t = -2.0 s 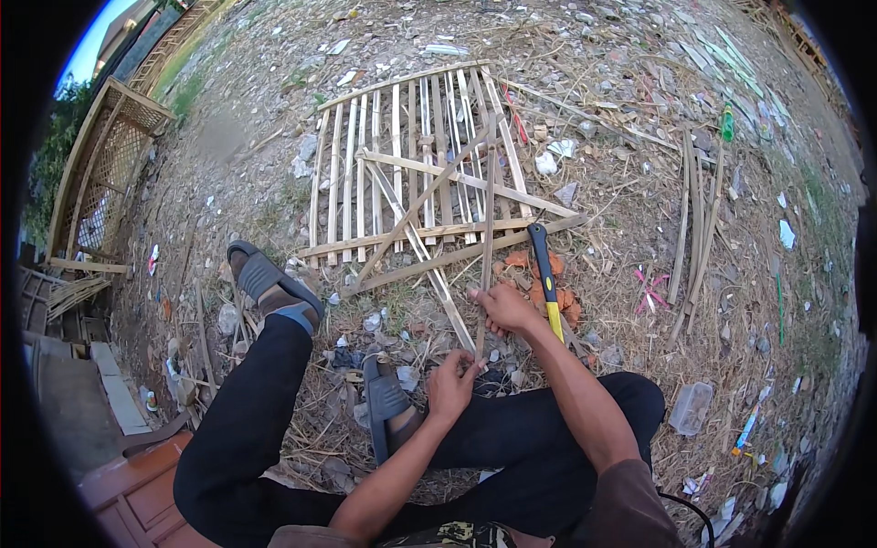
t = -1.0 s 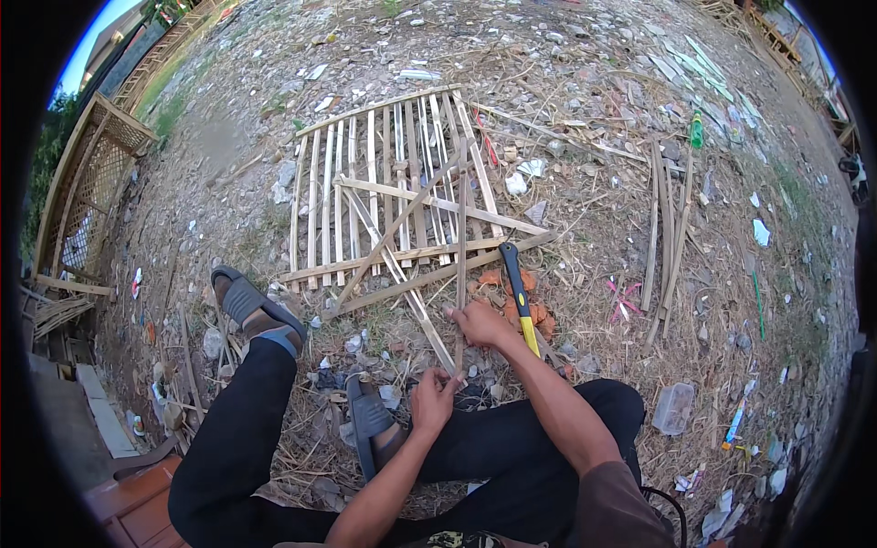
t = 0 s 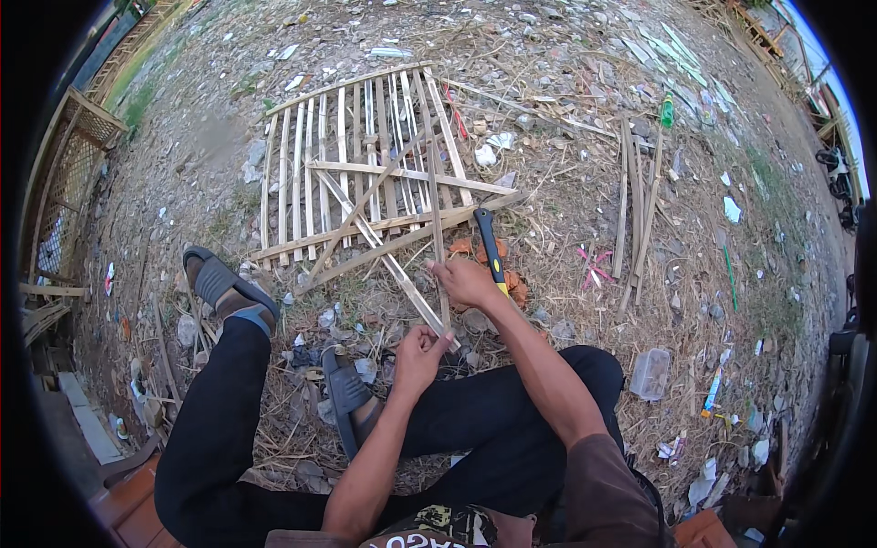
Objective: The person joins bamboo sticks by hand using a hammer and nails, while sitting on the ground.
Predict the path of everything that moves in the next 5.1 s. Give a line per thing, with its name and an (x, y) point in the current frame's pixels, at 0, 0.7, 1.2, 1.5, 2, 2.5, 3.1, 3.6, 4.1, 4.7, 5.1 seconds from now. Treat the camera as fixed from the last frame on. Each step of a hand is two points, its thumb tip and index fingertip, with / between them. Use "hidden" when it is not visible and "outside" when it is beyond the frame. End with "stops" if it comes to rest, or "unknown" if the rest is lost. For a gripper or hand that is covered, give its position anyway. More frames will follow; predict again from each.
claw hammer with yellow and black handle: (495, 266) (506, 274) (549, 300) (533, 310) (589, 294) (591, 327) (600, 334) stops
long bamboo stick: (437, 230) (460, 214) (462, 212) stops
star-shaped bamboo frame: (388, 222) (405, 222) (408, 225) (418, 216) stops
left hand: (451, 334)/(438, 342) (495, 316)/(473, 323) (502, 311)/(480, 323) (448, 295)/(467, 304) (461, 307)/(465, 306) (473, 303)/(474, 302) (462, 234)/(472, 232) (449, 168)/(487, 145) (483, 241)/(508, 212) (519, 274)/(511, 256) (493, 294)/(486, 287)
right hand: (428, 263)/(448, 282) (503, 278)/(511, 237) (542, 299)/(548, 284) (523, 312)/(527, 298) (600, 296)/(602, 280) (598, 336)/(607, 326) outside/(543, 534) outside outside (594, 384)/(596, 383) (541, 326)/(545, 317)

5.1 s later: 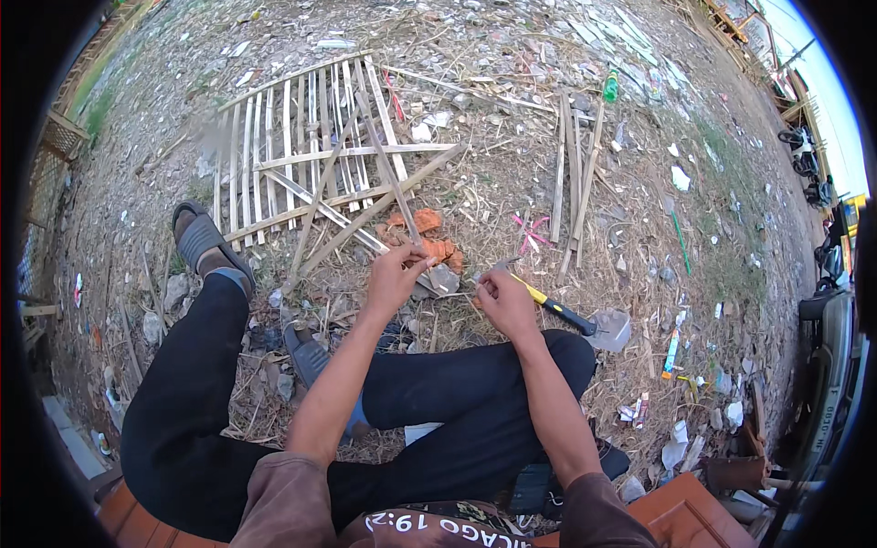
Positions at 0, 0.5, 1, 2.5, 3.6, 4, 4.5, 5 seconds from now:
long bamboo stick: (391, 181) (390, 194) (394, 194) (408, 191) (409, 189) (408, 190) (414, 191) (422, 197)
star-shaped bamboo frame: (352, 193) (352, 193) (352, 195) (357, 176) stops
left hand: (430, 261)/(423, 255) (403, 249)/(402, 244) (400, 250)/(399, 247) (387, 244)/(383, 239) (400, 271)/(398, 269) (405, 284)/(403, 281) (408, 274)/(405, 272) (419, 286)/(408, 269)
right hand: (480, 290)/(483, 281) (428, 279)/(433, 279) (424, 285)/(438, 275) (414, 289)/(429, 297) (410, 297)/(421, 302) (410, 299)/(428, 304) (412, 293)/(419, 283) (451, 267)/(452, 264)

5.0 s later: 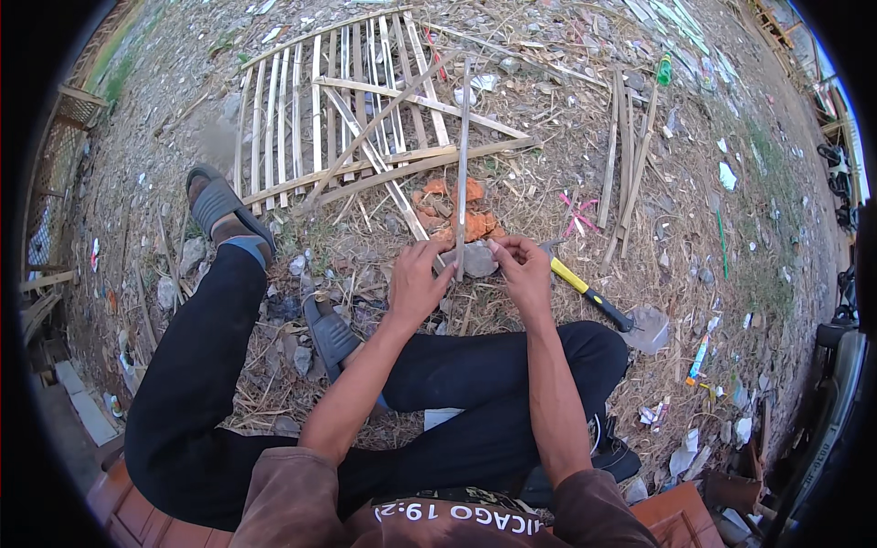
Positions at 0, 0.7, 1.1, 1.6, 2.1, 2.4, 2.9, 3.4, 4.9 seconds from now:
long bamboo stick: (463, 167) (463, 157) (464, 156) (444, 154) (452, 158) (455, 157) (463, 152) (463, 158) (451, 160)
left hand: (453, 263)/(444, 244) (466, 265)/(451, 241) (463, 257)/(463, 251) (459, 263)/(458, 258) (458, 263)/(453, 256) (456, 264)/(448, 255) (451, 263)/(444, 253) (438, 247)/(416, 234) (432, 234)/(424, 236)
right hand: (490, 246)/(491, 243) (485, 247)/(487, 247) (479, 251)/(483, 249) (476, 253)/(479, 250) (473, 254)/(474, 248) (464, 256)/(461, 254) (456, 247)/(452, 254) (455, 245)/(461, 253) (458, 244)/(464, 251)

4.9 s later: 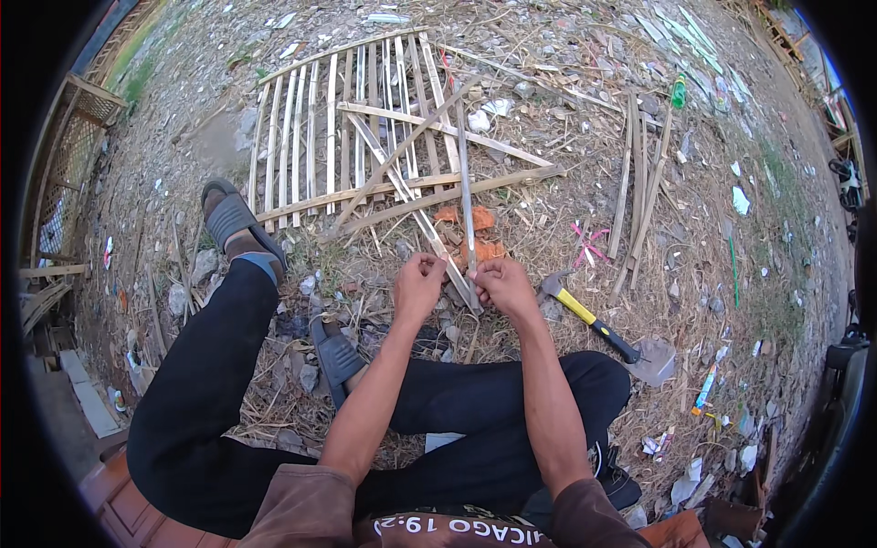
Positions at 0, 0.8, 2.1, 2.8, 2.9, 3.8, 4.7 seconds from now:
left hand: (444, 260)/(436, 261) (400, 161)/(392, 155) (395, 168)/(386, 163) (389, 179)/(383, 166) (391, 178)/(386, 167) (392, 176)/(380, 168) (389, 179)/(378, 158)

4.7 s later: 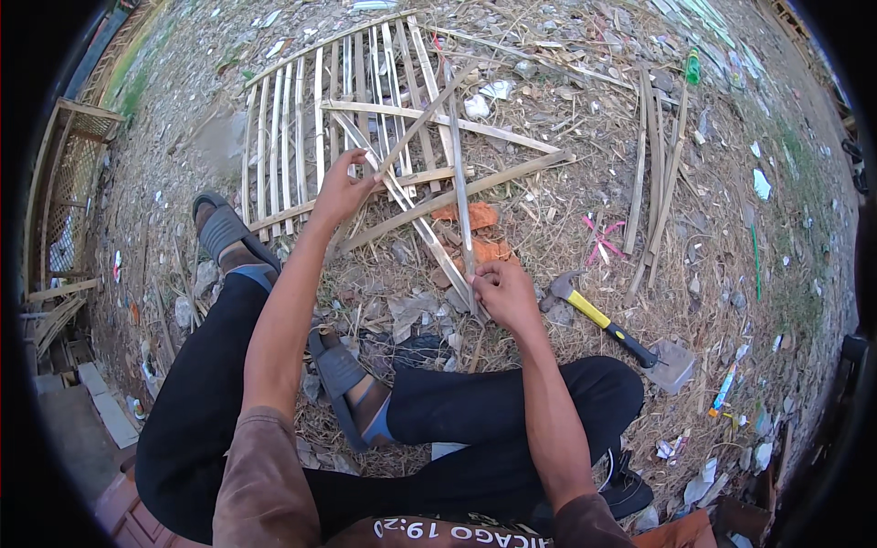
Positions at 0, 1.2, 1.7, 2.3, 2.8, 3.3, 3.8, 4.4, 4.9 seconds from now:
left hand: (379, 177)/(365, 155) (374, 189)/(369, 169) (467, 298)/(452, 292) (469, 295)/(458, 282) (480, 312)/(460, 278) (480, 315)/(453, 273) (480, 317)/(479, 292) stops
right hand: (472, 278)/(479, 277) (483, 291)/(489, 293) (478, 282)/(484, 287) (473, 280)/(476, 286) (480, 283)/(486, 275) (483, 295)/(493, 288) stops

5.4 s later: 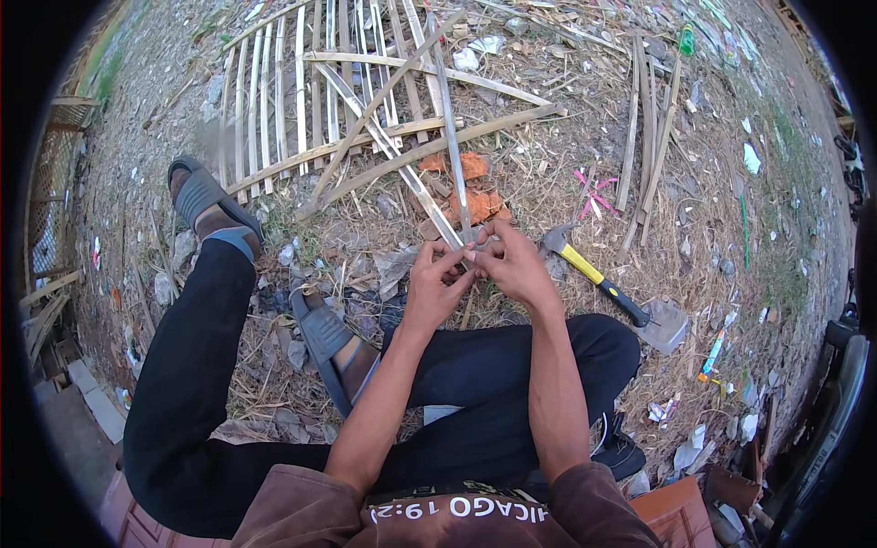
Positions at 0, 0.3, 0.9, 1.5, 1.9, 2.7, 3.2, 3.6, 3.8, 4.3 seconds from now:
claw hammer with yellow and black handle: (596, 278) (596, 278) (596, 278) (595, 275) (597, 268) (542, 289) (515, 323) (509, 320) (517, 314) (525, 307)
long bamboo stick: (451, 138) (450, 135) (452, 135) (451, 143) (449, 130) (446, 124) (448, 128) (448, 133) (453, 126) (456, 171)
star-shaped bamboo frame: (397, 123) (397, 120) (401, 121) (404, 128) (401, 123) (392, 120) (391, 122) (392, 127) (396, 123) (380, 98)
left hand: (472, 271)/(469, 246) (469, 265)/(461, 248) (472, 263)/(451, 233) (472, 257)/(469, 248) (471, 259)/(469, 249) (472, 257)/(461, 234) (472, 257)/(459, 238) (468, 250)/(455, 233) (478, 248)/(460, 234) (471, 246)/(456, 233)
right hand: (470, 254)/(482, 246) (467, 256)/(478, 246) (470, 251)/(482, 245) (619, 294)/(630, 277) (613, 298)/(620, 280) (564, 337)/(568, 313) (516, 376)/(531, 349) (513, 365)/(524, 339) (515, 361)/(529, 335) (515, 355)/(530, 330)

